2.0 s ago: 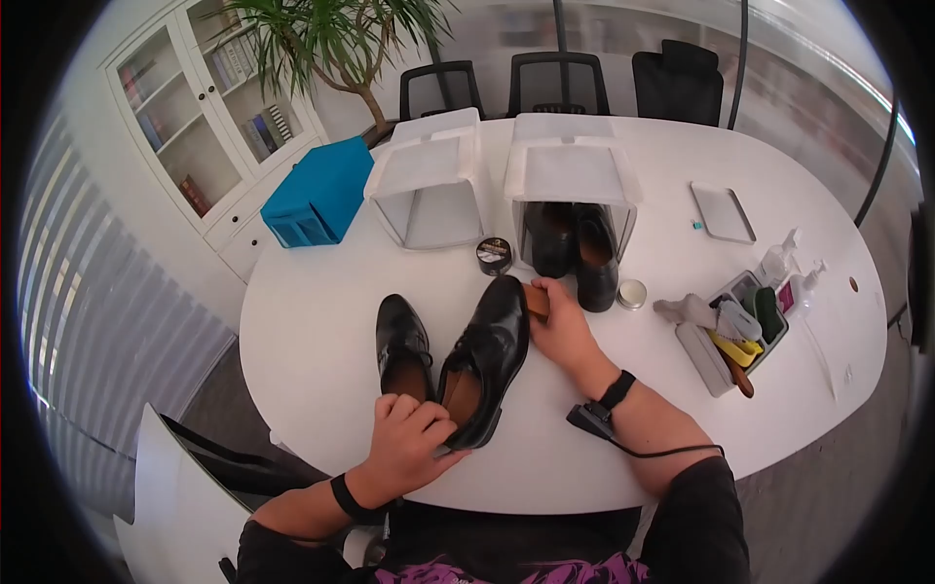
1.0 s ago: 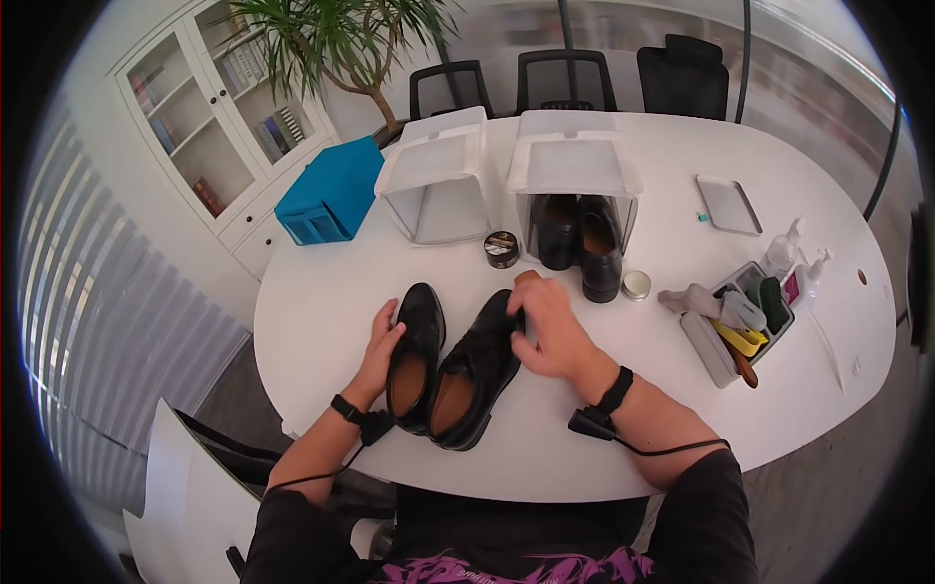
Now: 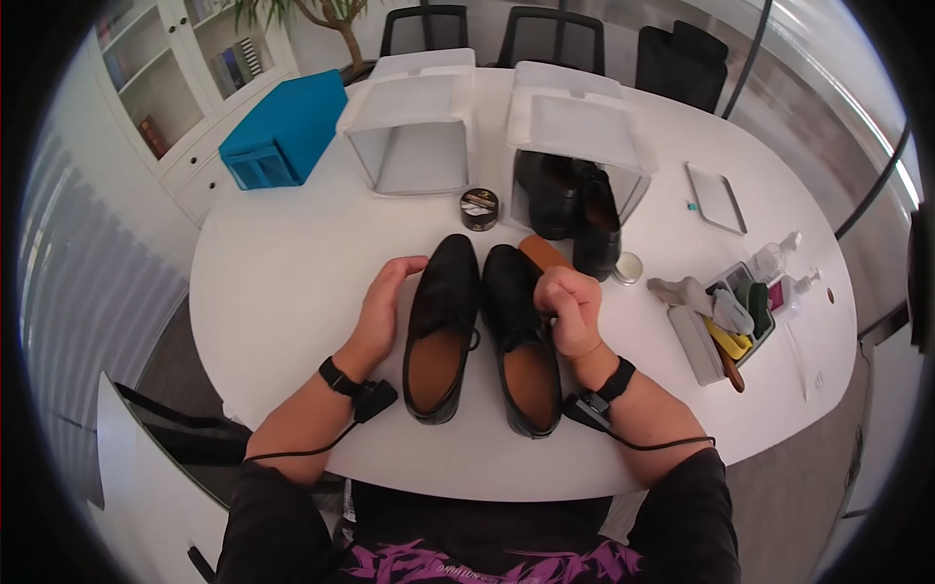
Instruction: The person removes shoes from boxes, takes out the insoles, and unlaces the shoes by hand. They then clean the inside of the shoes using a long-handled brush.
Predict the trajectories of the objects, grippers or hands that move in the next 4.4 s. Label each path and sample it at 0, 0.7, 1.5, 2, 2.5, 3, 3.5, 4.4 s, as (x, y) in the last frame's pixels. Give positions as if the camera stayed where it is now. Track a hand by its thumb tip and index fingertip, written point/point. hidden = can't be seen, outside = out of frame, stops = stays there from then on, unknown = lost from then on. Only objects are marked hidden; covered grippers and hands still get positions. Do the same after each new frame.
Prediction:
white long-handled brush: (798, 355) (798, 355) (798, 355) (841, 331) (865, 201) (547, 275) (600, 349) (499, 372)
left hand: (395, 261)/(427, 263) (420, 287)/(425, 269) (412, 280)/(417, 269) (413, 281)/(417, 270) (421, 287)/(420, 274) (436, 342)/(444, 310) (443, 352)/(453, 325) (329, 269)/(356, 271)
right hand: (546, 285)/(549, 307) (549, 273)/(561, 295) (810, 316)/(815, 313) (819, 342)/(817, 347) (803, 240)/(779, 236) (593, 327)/(599, 329) (628, 391)/(643, 394) (557, 399)/(563, 386)

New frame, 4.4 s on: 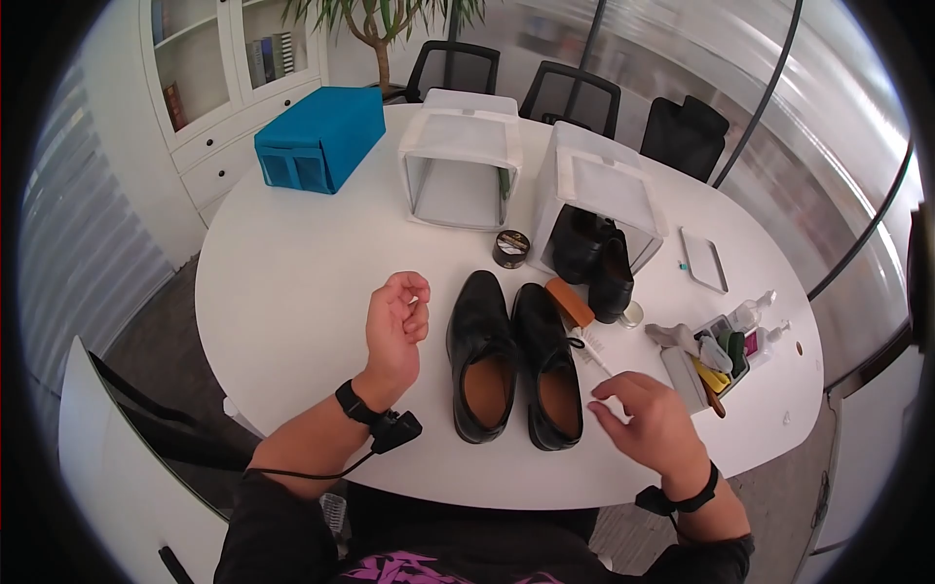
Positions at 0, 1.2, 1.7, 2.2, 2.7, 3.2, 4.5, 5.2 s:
black leather dress shoe: (546, 364) (556, 368) (557, 373) (574, 376) (571, 373) (579, 370) (581, 373) (578, 378)
left hand: (395, 280)/(419, 287) (395, 278)/(429, 281) (395, 282)/(427, 283) (401, 279)/(430, 287) (410, 285)/(437, 291) (415, 288)/(438, 293) (426, 291)/(436, 294) (471, 356)/(477, 356)
right hand: (595, 408)/(601, 397) (573, 428)/(592, 417) (571, 429)/(596, 426) (618, 425)/(633, 411) (620, 414)/(630, 401) (623, 407)/(631, 394) (608, 416)/(642, 380) (627, 400)/(636, 382)

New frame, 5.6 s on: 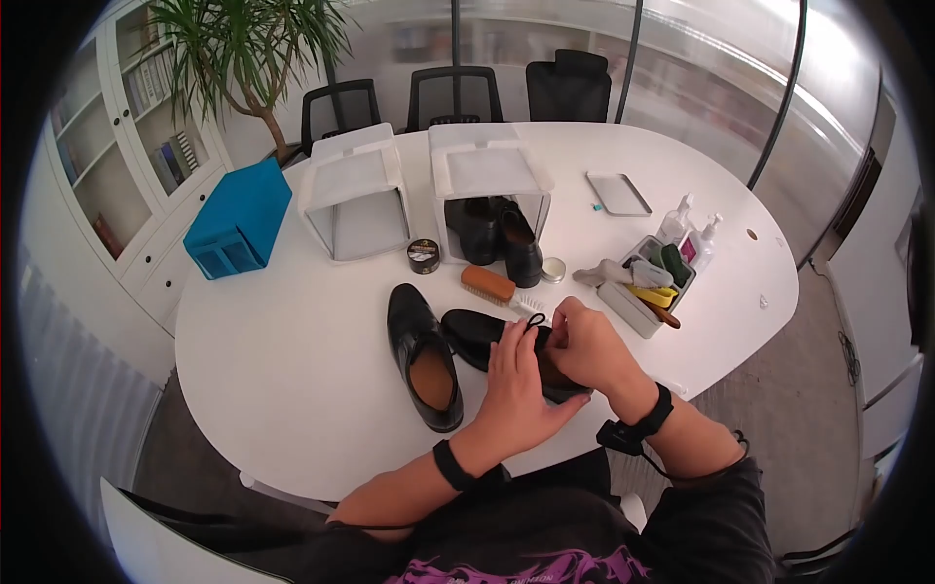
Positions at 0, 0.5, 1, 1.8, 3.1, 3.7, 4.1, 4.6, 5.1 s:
black leather dress shoe: (422, 355) (422, 355) (422, 355) (422, 355) (411, 333) (402, 349) (403, 348) (402, 344) (410, 351)
black leather dress shoe: (494, 343) (499, 342) (504, 344) (481, 344) (470, 331) stops
tan insole: hidden (537, 388) (548, 373) (622, 256) (577, 254) stops
left hand: (576, 397)/(538, 328) (563, 412)/(520, 335) (563, 416)/(523, 338) (517, 417)/(484, 346) (409, 378)/(398, 379) (435, 403)/(433, 401) (431, 402)/(440, 393) (435, 393)/(438, 381) (424, 385)/(423, 378)
right hand: (555, 348)/(561, 329) (530, 363)/(544, 343) (556, 358)/(575, 339) (649, 257)/(663, 254) (441, 414)/(426, 390) (453, 418)/(459, 388) (459, 430)/(455, 411) (463, 424)/(462, 404) (462, 412)/(464, 398)

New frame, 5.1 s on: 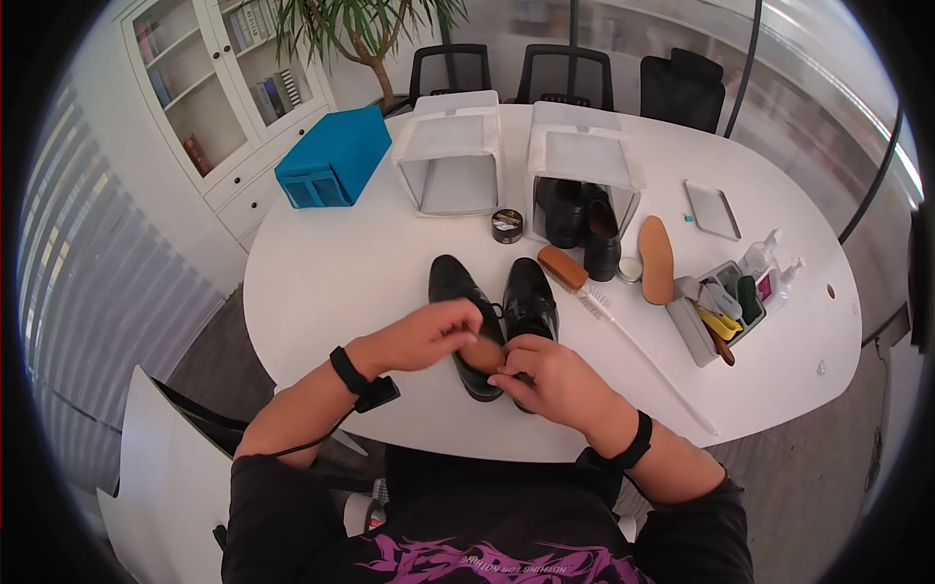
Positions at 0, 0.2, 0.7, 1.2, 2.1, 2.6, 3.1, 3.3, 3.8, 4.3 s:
black leather dress shoe: (465, 312) (454, 316) (433, 292) (433, 292) (433, 292) (447, 311) (386, 304) (386, 319) stops
black leather dress shoe: (530, 311) (530, 311) (530, 311) (530, 311) (530, 311) (518, 321) (437, 318) stops
black leather dress shoe: (600, 234) (600, 234) (600, 234) (600, 234) (602, 234) (617, 264) (545, 355) (542, 356) (534, 347) (542, 354)
tan insole: (481, 352) (473, 340) (530, 355) (690, 249) (668, 261) stops
left hand: (470, 349)/(472, 342) (467, 322)/(468, 314) (520, 347)/(528, 300) (480, 307)/(480, 269) (483, 353)/(481, 319) (517, 411)/(506, 385) (438, 395)/(424, 369) (504, 411)/(501, 382) (564, 411)/(561, 395) (542, 424)/(557, 405)
right hand: (497, 384)/(503, 371) (492, 385)/(497, 370) (501, 391)/(524, 305) (684, 252)/(708, 251) (604, 261)/(613, 235) (631, 322)/(646, 294) (592, 432)/(598, 412) (590, 419)/(599, 412) (579, 402)/(604, 388) (571, 407)/(600, 391)

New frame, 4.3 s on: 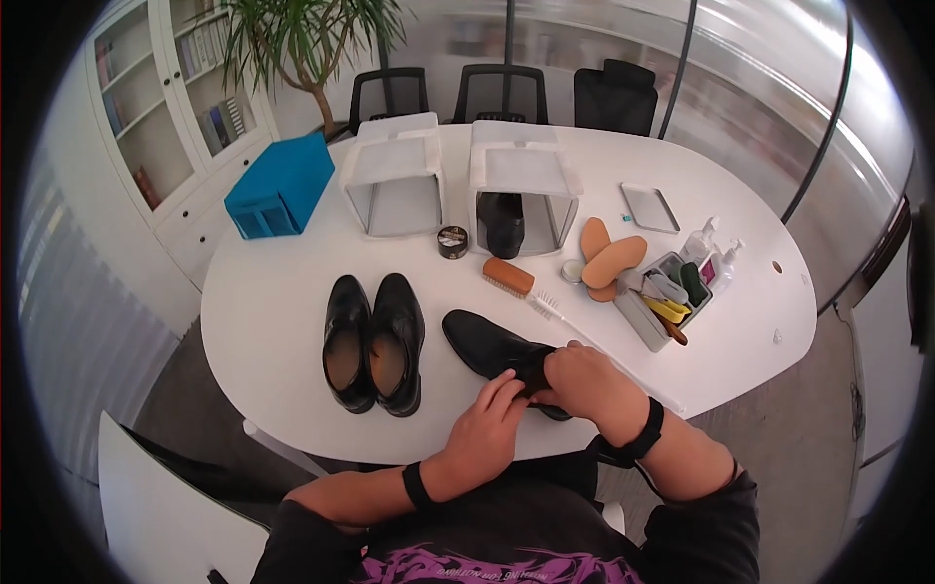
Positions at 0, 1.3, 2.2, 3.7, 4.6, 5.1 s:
black leather dress shoe: (501, 355) (504, 358) (516, 325) (504, 357) (442, 331) (442, 331)
black leather dress shoe: (503, 225) (503, 225) (503, 225) (507, 226) (525, 340) (539, 338)
tan insole: hidden (674, 221) (622, 256) stops
left hand: (511, 421)/(522, 401) (518, 417)/(517, 395) (187, 301)/(195, 283) (511, 428)/(504, 406) (537, 398)/(541, 392) (536, 402)/(559, 385)
right hand: (536, 402)/(561, 384) (687, 243)/(683, 257) unknown

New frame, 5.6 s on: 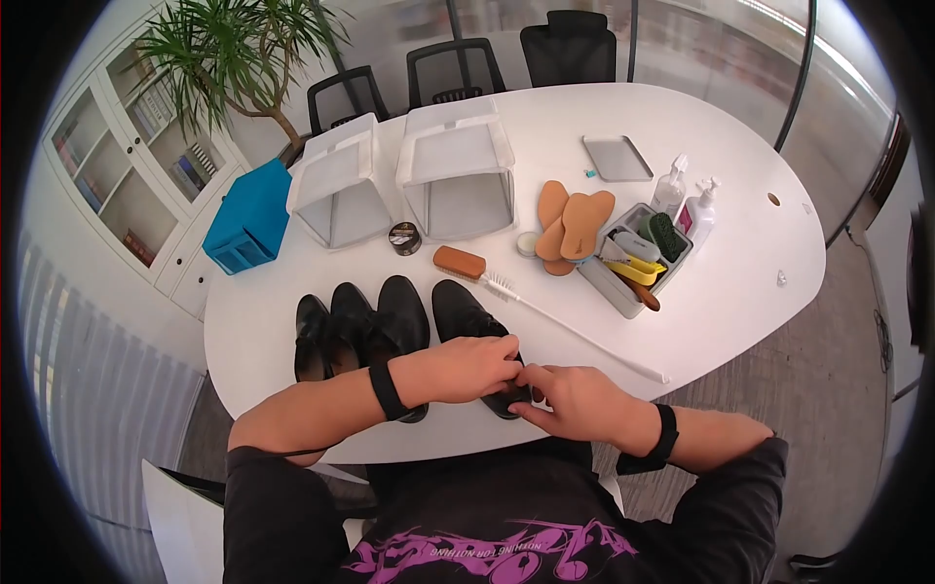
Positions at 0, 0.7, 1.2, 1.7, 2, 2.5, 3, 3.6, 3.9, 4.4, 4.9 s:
black leather dress shoe: (472, 328) (472, 337) (443, 341) stops
white long-handled brush: (580, 336) (580, 336) (580, 336) (580, 336) (580, 336) (580, 336) (580, 336) (580, 336) (572, 323) stops
tan insole: hidden (500, 423) (557, 248) (571, 239) stops
left hand: (499, 392)/(509, 376) (501, 499)/(522, 489) (451, 386)/(468, 339) (270, 366)/(286, 347) (269, 461)/(302, 449) (222, 456)/(251, 424) (220, 486)/(241, 426) (210, 500)/(230, 449) (192, 550)/(209, 540) (208, 565)/(217, 544) (218, 545)/(219, 514)
right hand: (515, 412)/(526, 385) (533, 424)/(530, 376) (572, 273)/(565, 241) (573, 298)/(567, 269) (519, 316)/(525, 292) (514, 329)/(527, 312) (523, 330)/(534, 317) (583, 364)/(595, 341) (596, 354)/(604, 343) stops

